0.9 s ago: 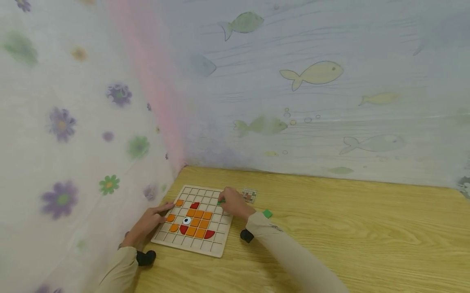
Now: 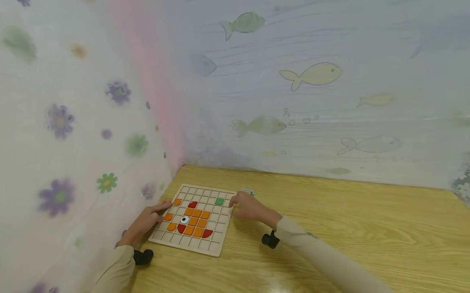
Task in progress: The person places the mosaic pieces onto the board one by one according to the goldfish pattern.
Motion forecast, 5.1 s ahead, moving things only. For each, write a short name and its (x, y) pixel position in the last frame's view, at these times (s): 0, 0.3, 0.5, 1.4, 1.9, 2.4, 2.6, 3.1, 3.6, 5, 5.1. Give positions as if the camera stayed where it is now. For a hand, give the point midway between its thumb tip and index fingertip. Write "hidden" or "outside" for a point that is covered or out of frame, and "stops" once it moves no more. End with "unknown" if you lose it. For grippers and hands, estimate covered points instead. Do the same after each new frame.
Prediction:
green mosaic tile: hidden (246, 210) (248, 211) (247, 211) (247, 213) (240, 210) (234, 210) (220, 208) stops
right hand: (230, 210) (238, 212) (242, 213) (243, 213) (246, 214) (236, 210) (231, 210) (220, 211) (214, 211) (233, 214) (235, 215)

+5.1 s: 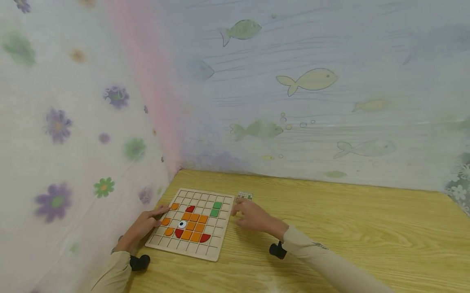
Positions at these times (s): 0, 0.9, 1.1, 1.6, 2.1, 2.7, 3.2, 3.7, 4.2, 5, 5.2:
green mosaic tile: hidden (263, 217) (263, 217) (263, 217) (263, 217) (258, 217) (249, 215) (240, 214) (231, 215) (221, 214) (221, 214)
right hand: (233, 218) (254, 218) (259, 220) (258, 218) (259, 219) (255, 216) (244, 215) (236, 214) (228, 213) (224, 215) (224, 215)

